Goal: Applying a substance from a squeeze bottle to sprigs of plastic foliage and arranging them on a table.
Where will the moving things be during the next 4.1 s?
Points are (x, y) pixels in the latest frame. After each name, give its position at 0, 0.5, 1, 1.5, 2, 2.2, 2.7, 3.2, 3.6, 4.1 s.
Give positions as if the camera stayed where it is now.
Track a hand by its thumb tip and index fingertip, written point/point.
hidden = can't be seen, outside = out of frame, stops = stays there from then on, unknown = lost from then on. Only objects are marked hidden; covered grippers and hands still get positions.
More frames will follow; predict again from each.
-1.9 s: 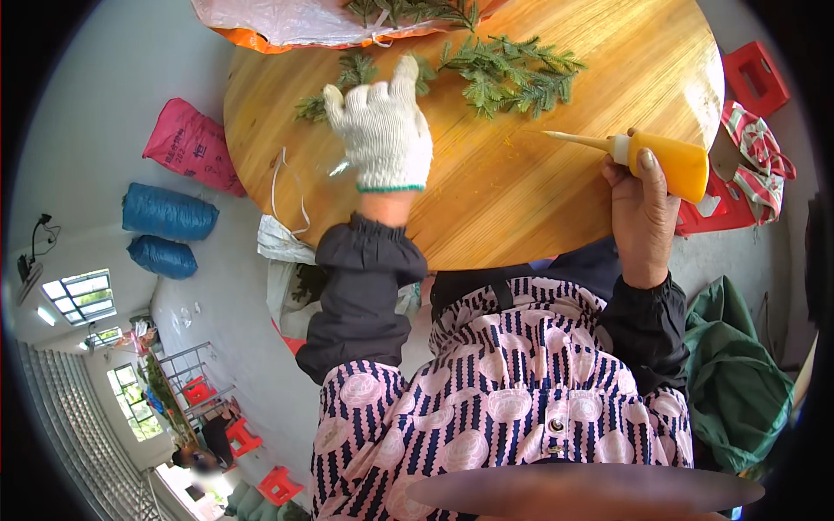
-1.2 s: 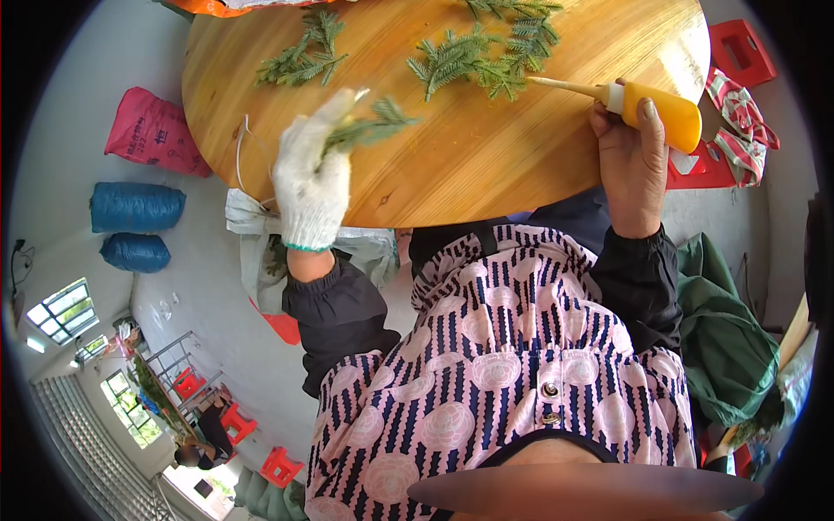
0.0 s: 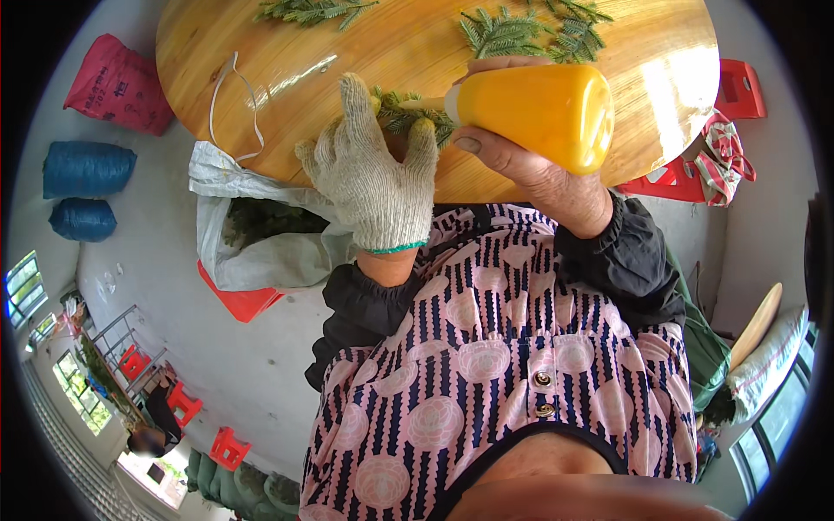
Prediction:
yellow squeeze bottle: (532, 112) (531, 134) (555, 163) (552, 169) (554, 199) (558, 207) (559, 201) (569, 212) (575, 214) (564, 197)
green plastic fir sprig: (407, 112) (412, 109) (426, 112) (426, 111) (428, 112) (428, 110) (422, 111) (414, 112) stops
left hand: (428, 128)/(350, 81) (431, 130)/(366, 81) (431, 132)/(380, 81) (428, 132)/(380, 79) (426, 132)/(379, 80) (427, 130)/(381, 79) (419, 125)/(378, 77) (409, 127)/(367, 80) stops
right hand: (451, 149)/(470, 98) (453, 157)/(472, 100) (473, 176)/(492, 125) (471, 185)/(493, 123) (474, 218)/(500, 127) (485, 203)/(503, 144) (489, 200)/(505, 146) (499, 200)/(527, 137) (497, 208)/(521, 151) (487, 198)/(507, 153)

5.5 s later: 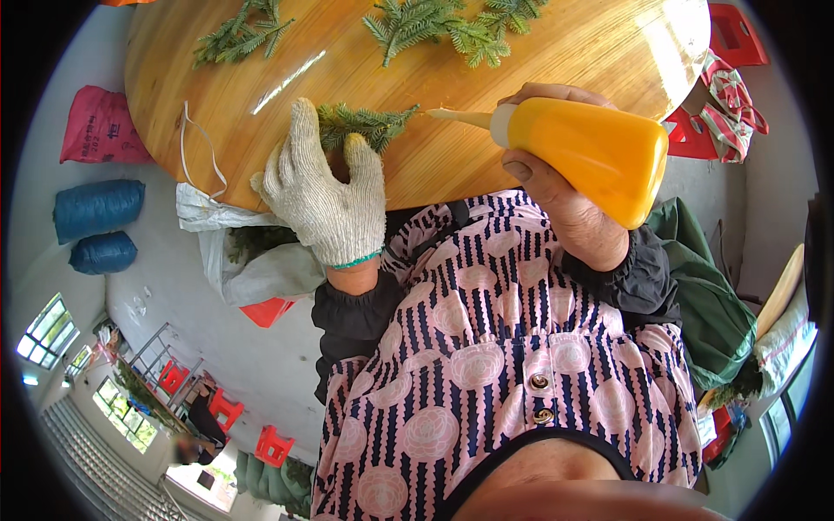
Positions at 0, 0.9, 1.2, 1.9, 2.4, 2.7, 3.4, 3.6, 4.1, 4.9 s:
yellow squeeze bottle: (589, 152) (650, 107) (644, 100) (662, 99) (654, 102) (632, 92) (648, 97) (646, 96) (482, 24) (481, 17)
bunch of green plastic fir sprigs: (242, 34) (254, 11) (250, 18) (266, 235) hidden hidden hidden hidden hidden hidden
green plastic fir sprig: (407, 25) (407, 25) (407, 25) (407, 25) (407, 25) (279, 13) (310, 91) (327, 81) (365, 61) (369, 59)
left hand: (351, 144)/(304, 104) (264, 30)/(227, 8) (244, 48)/(233, 31) (266, 232)/(252, 222) (254, 156)/(226, 131) (284, 61)/(233, 38) (301, 102)/(256, 55) (332, 92)/(278, 35) (385, 76)/(330, 25) (392, 72)/(314, 20)
right hand: (492, 165)/(516, 119) (636, 97)/(624, 69) (630, 90)/(618, 61) (651, 89)/(632, 58) (646, 92)/(629, 64) (619, 88)/(592, 57) (633, 90)/(618, 59) (607, 93)/(587, 44) (407, 85)/(398, 60) (392, 74)/(403, 41)

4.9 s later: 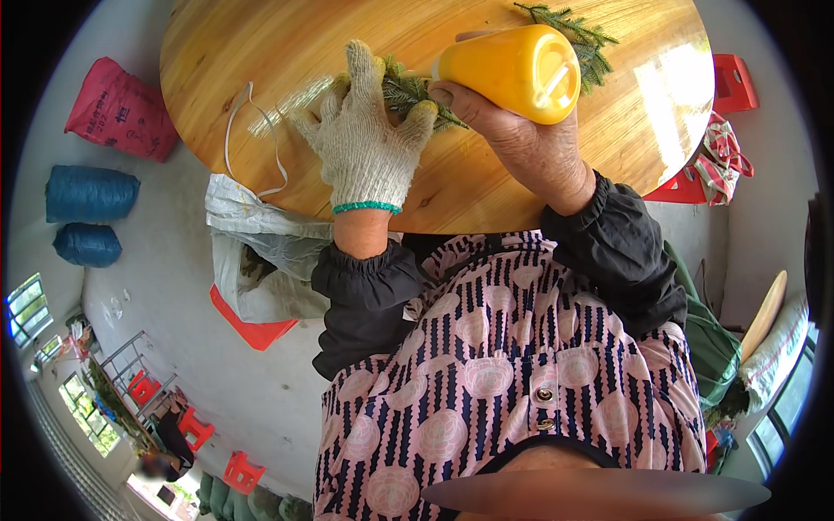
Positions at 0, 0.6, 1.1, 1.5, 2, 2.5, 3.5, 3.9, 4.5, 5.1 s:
yellow squeeze bottle: (511, 72) (518, 87) (533, 102) (538, 126) (554, 155) (559, 164) (624, 131) (622, 137) stops
green plastic fir sprig: (407, 94) (392, 94) (399, 97) (396, 101) (392, 102) (383, 105) (222, 251) hidden hidden hidden
green plastic fir sprig: (444, 81) (444, 81) (444, 81) (444, 81) (444, 81) (444, 81) (444, 81) (444, 81) (390, 71) (399, 66)
left hand: (415, 110)/(355, 49) (407, 113)/(346, 51) (407, 113)/(358, 54) (392, 110)/(355, 53) (384, 111)/(354, 54) (373, 115)/(342, 58) (219, 258)/(192, 243) (227, 253)/(203, 237) (381, 104)/(334, 76) (379, 88)/(364, 27)
right hand: (430, 110)/(444, 83) (437, 118)/(465, 94) (452, 136)/(468, 112) (466, 155)/(462, 137) (472, 169)/(494, 131) (488, 177)/(497, 147) (618, 128)/(610, 100) (610, 129)/(603, 104) (608, 129)/(593, 104) (611, 136)/(598, 108)

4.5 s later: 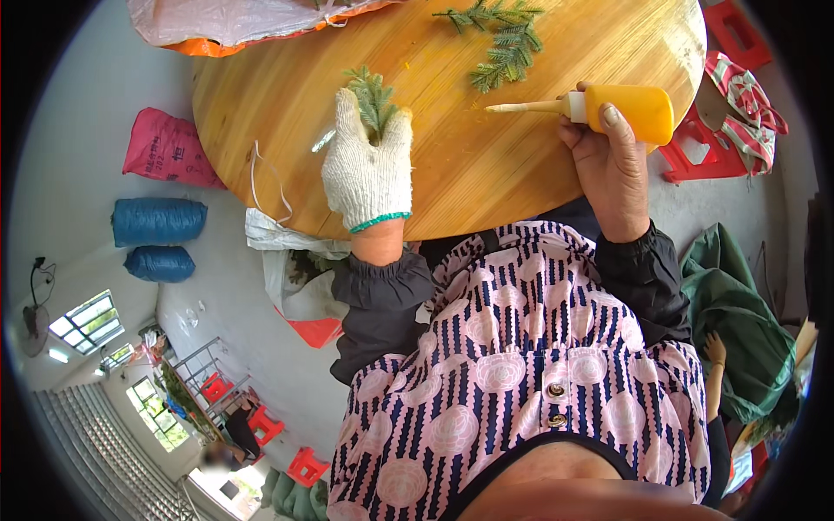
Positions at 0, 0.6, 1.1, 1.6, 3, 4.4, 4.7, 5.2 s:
yellow squeeze bottle: (623, 112) (630, 114) (532, 38) (505, 29) (507, 47) (550, 79) (545, 80) (540, 111)
green plastic fir sprig: (371, 102) (378, 95) (406, 86) (424, 80) (419, 87) (439, 94) stops
left hand: (395, 122)/(350, 103) (393, 107)/(363, 55) (437, 100)/(377, 38) (469, 95)/(393, 31) (448, 95)/(396, 36) (432, 91)/(426, 47) (430, 92)/(420, 46) unknown
right hand: (610, 106)/(594, 82) (614, 113)/(601, 85) (468, 82)/(467, 53) (453, 74)/(449, 51) (458, 85)/(476, 15) (491, 114)/(478, 94) (489, 119)/(474, 101) (473, 132)/(469, 104)

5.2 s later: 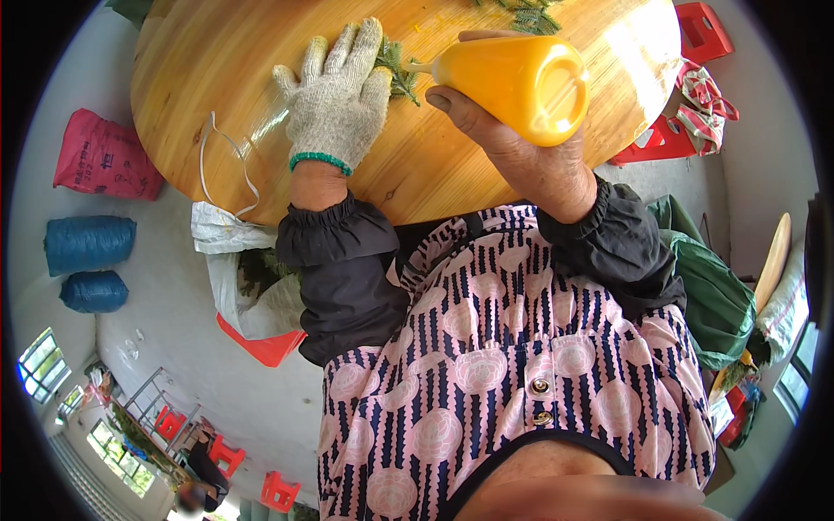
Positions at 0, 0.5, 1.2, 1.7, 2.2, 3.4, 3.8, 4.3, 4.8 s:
yellow squeeze bottle: (516, 83) (521, 92) (539, 125) (531, 120) (536, 128) (663, 96) (636, 86) (637, 87) (493, 27)
green plastic fir sprig: (398, 69) (396, 69) (393, 70) (368, 76) (369, 70) hidden hidden hidden hidden
green plastic fir sprig: (533, 18) (533, 18) (533, 18) (533, 18) (533, 18) (533, 18) (459, 31) (340, 83) (368, 70)
right hand: (439, 106)/(442, 72) (451, 114)/(443, 89) (452, 141)/(474, 106) (445, 145)/(459, 112) (460, 149)/(468, 120) (654, 84)/(639, 68) (629, 73)/(614, 58) (626, 73)/(615, 58) (423, 64)/(424, 30)

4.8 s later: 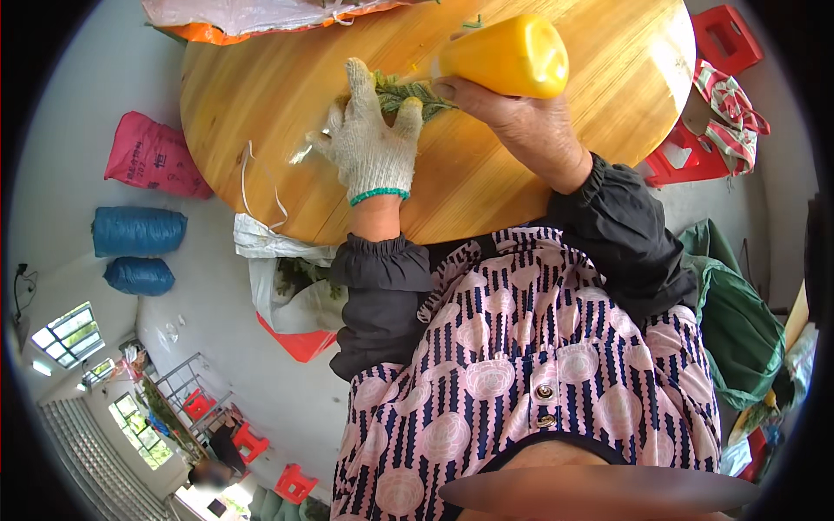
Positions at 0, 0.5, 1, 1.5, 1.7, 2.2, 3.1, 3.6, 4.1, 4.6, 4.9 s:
yellow squeeze bottle: (508, 57) (482, 51) (495, 59) (512, 71) (524, 72) (546, 89) (593, 112) (641, 88) (642, 101) (634, 102) (634, 101)
green plastic fir sprig: (404, 95) (410, 89) (408, 87) (404, 93) (413, 90) (413, 96) (396, 101) (269, 273) hidden hidden hidden
narrow green plastic fir sprig: (470, 25) (470, 25) (470, 25) (470, 25) (470, 25) (470, 25) (470, 25) (470, 25) (470, 25) (435, 66) (377, 108)
left hand: (410, 108)/(349, 67) (430, 102)/(363, 62) (421, 101)/(366, 60) (419, 104)/(362, 63) (417, 105)/(367, 64) (408, 108)/(366, 64) (387, 110)/(360, 70) (279, 277)/(249, 278) (265, 264)/(235, 258) (397, 111)/(394, 67) (323, 124)/(336, 71)
right hand: (444, 96)/(445, 63) (420, 96)/(436, 69) (435, 99)/(450, 75) (452, 108)/(469, 82) (457, 111)/(475, 81) (489, 128)/(477, 114) (538, 125)/(537, 97) (628, 73)/(616, 63) (630, 88)/(627, 75) (621, 89)/(607, 73) (622, 89)/(614, 72)

